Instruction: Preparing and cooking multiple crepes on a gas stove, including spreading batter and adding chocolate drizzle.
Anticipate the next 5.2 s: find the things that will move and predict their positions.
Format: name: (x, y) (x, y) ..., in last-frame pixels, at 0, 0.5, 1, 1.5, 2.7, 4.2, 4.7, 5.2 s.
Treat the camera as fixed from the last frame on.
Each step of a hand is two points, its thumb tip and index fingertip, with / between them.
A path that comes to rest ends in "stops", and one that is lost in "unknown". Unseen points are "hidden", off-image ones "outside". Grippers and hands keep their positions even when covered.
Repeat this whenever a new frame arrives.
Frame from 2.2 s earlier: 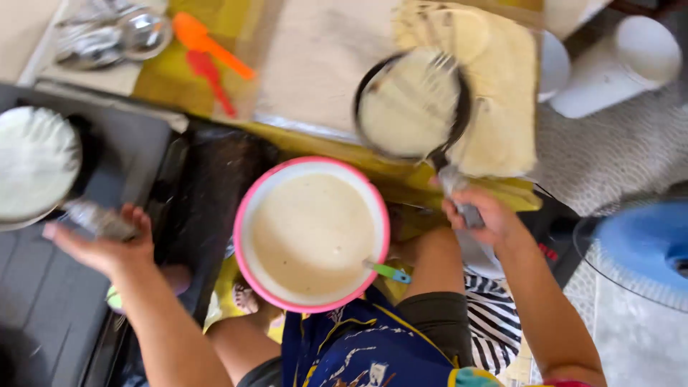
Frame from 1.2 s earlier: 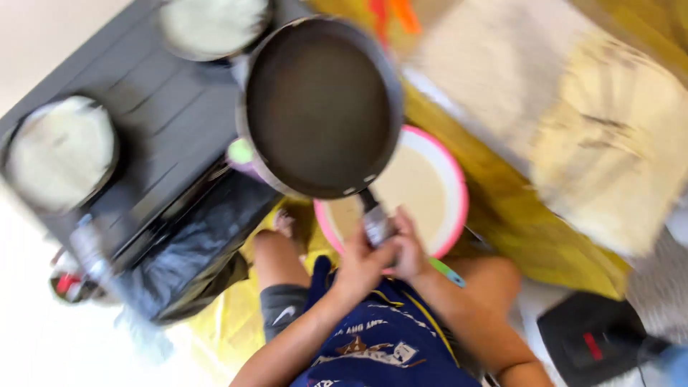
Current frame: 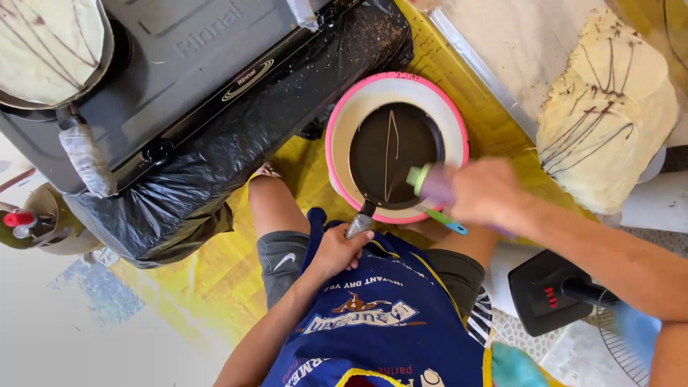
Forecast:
black frying pan with wrapped handle: (396, 155) (276, 121) (284, 153) (357, 139) (365, 122) (423, 138) (397, 134) (382, 131)
purple squeeze bottle with green cap: (443, 187) (390, 101) (273, 85) stops
ladle with green handle: (439, 217) (439, 217) (441, 199) (443, 182) (475, 122) (485, 146) (483, 146) (457, 187)
left hand: (371, 234)/(360, 244) (297, 233)/(292, 248) (292, 256)/(287, 270) (341, 207)/(319, 219) (353, 184)/(356, 203) (399, 223)/(396, 229) (377, 205)/(367, 214) (345, 191)/(326, 195)
right hand: (446, 213)/(455, 187) (379, 123)/(398, 76) (353, 134)/(358, 114) (460, 194)/(461, 195) (515, 172)/(516, 150) (522, 195)/(526, 172) (508, 196)/(521, 175) (484, 217)/(487, 203)

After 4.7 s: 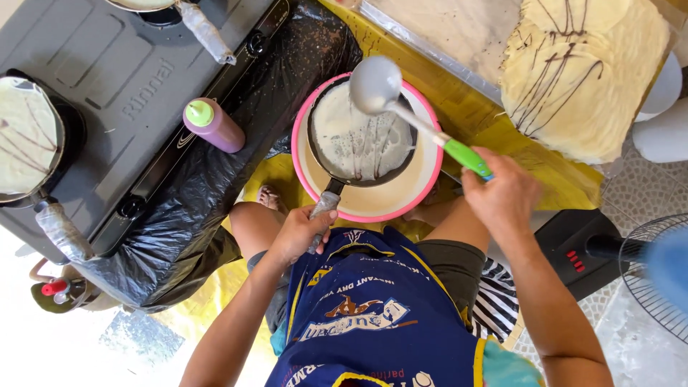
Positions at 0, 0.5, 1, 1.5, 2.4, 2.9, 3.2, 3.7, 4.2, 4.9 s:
black frying pan with wrapped handle: (362, 132) (348, 133) (360, 146) (359, 149) (23, 137) (27, 143) stops
black frying pan with wrapped handle: (21, 138) (21, 138) (21, 138) (21, 138) (200, 11) outside (573, 7) outside (130, 167) (288, 154)
purple squeeze bottle with green cap: (215, 126) (215, 126) (215, 126) (215, 126) (215, 126) (215, 126) (215, 126) (215, 126) (215, 126) (349, 149)
ladle with green handle: (427, 129) (428, 171) (414, 200) (420, 201) stops
left hand: (337, 213)/(332, 223) (303, 206)/(285, 214) (300, 209)/(295, 214) (312, 204)/(311, 210) (80, 192)/(108, 199) unknown
right hand: (465, 173)/(472, 149) (461, 196)/(463, 181) (428, 212)/(429, 206) (216, 227)/(210, 216) (301, 128)/(269, 123) (571, 105)/(570, 102) (604, 91)/(621, 53) (492, 70)/(507, 49) (250, 159)/(263, 144) (346, 190)/(353, 131)

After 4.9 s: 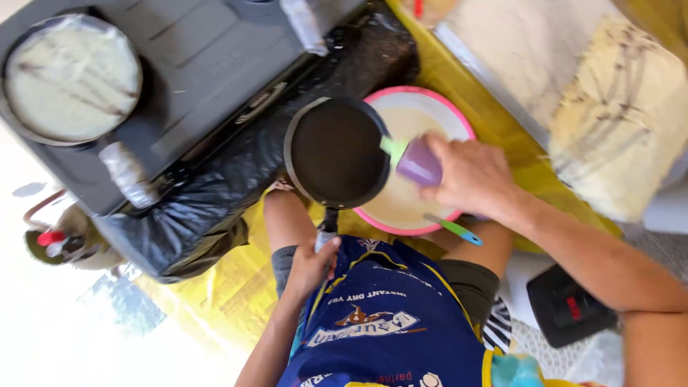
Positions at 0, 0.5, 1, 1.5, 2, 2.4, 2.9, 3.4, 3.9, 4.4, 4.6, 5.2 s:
black frying pan with wrapped handle: (338, 153) (422, 170) (249, 120) (247, 133) (377, 149) (382, 141) (391, 128) (387, 118) (415, 158) (429, 151) (437, 153) (430, 127)
purple squeeze bottle with green cap: (421, 162) (469, 200) (400, 113) (339, 108) (283, 104) stops
ladle with green handle: (447, 225) (447, 225) (447, 225) (451, 208) (456, 191) (501, 192) (487, 164) (491, 146) (479, 160) (506, 161) (510, 165) (533, 184)
left hand: (338, 239)/(335, 257) (394, 243)/(385, 252) (294, 237)/(294, 249) (295, 253)/(296, 262) (354, 218)/(340, 236) (359, 199)/(337, 214) (370, 184)/(365, 202) (373, 207)/(379, 219) (387, 191)/(381, 211) (390, 215)/(383, 227) (396, 220)/(390, 234) (392, 207)/(388, 223)
right hand: (409, 200)/(423, 145) (473, 223)/(489, 195) (381, 136)/(395, 94) (341, 161)/(345, 135) (473, 204)/(473, 205) (529, 214)/(531, 202) (521, 204)/(519, 183) (534, 193)/(529, 171) (505, 202)/(511, 179) (523, 207)/(534, 186) (538, 212)/(547, 192) (576, 232)/(577, 220)

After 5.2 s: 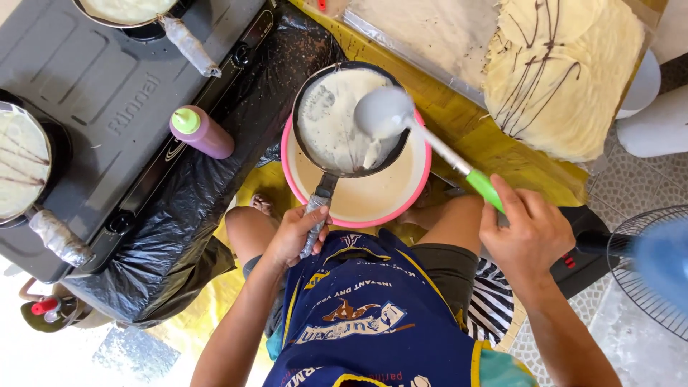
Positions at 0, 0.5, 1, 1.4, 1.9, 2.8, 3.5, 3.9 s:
black frying pan with wrapped handle: (129, 8) (129, 8) (129, 8) (129, 8) outside outside stops
black frying pan with wrapped handle: (350, 119) (352, 133) (354, 142) (326, 149) (310, 132) (306, 154) (233, 150) outside
ladle with green handle: (447, 154) (413, 192) (405, 205) (413, 205) stops
left hand: (326, 208)/(329, 223) (305, 210)/(279, 218) (306, 211)/(296, 212) (324, 214)/(319, 235) (322, 208)/(316, 221) (320, 229)/(319, 241) (272, 259)/(271, 275) (153, 342)/(163, 344)
right hand: (502, 191)/(495, 179) (438, 211)/(438, 202) (419, 216)/(418, 212) (371, 145)/(366, 135) (188, 38)/(200, 62) (276, 108)/(275, 89) (338, 230)/(348, 245) (246, 247)/(253, 254)

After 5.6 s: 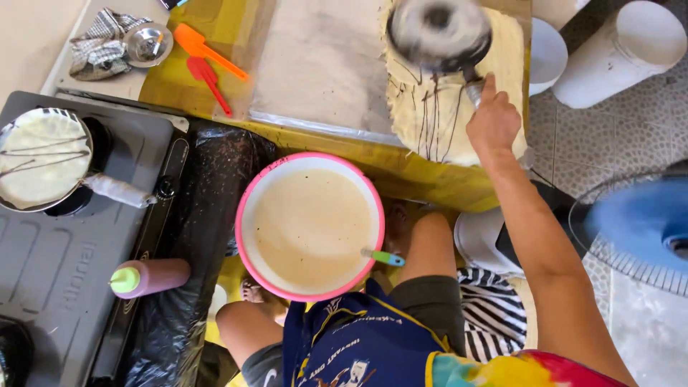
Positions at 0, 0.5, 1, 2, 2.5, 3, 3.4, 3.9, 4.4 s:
black frying pan with wrapped handle: (439, 32) (435, 39) (184, 190) (264, 271) (272, 256) outside (188, 292) (268, 242) (284, 228)
purple squeeze bottle with green cap: (151, 276) (151, 276) (151, 276) (288, 263) (339, 280) (151, 281) stops
ladle with green handle: (376, 256) (376, 256) (376, 256) (376, 256) (376, 256) (376, 256) (375, 239) (373, 216) (359, 233)
right hand: (477, 117)/(487, 81) (490, 96)/(488, 59) (296, 253)/(290, 270) (306, 279)/(289, 242) (329, 299)/(331, 252) (160, 305)/(150, 264) (352, 266)/(355, 251) (402, 220)/(399, 220) (407, 248)/(399, 231)

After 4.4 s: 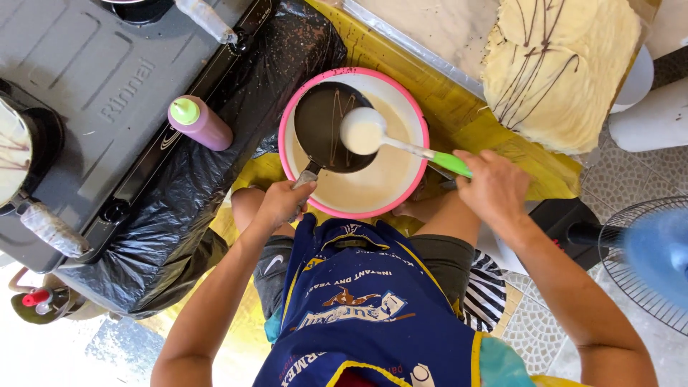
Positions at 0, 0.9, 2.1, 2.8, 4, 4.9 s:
black frying pan with wrapped handle: (335, 127) (321, 92) (337, 125) (345, 135) (269, 44) outside
ladle with green handle: (417, 151) (392, 132) (432, 131) (406, 194) stops
left hand: (313, 185)/(305, 199) (329, 181)/(332, 191) (315, 192)/(303, 200) (285, 189)/(286, 194) (283, 137)/(287, 156) (282, 132)/(310, 151)
right hand: (459, 180)/(459, 161) (451, 164)/(437, 145) (462, 171)/(468, 149) (426, 209)/(422, 195) outside (551, 114)/(574, 91)

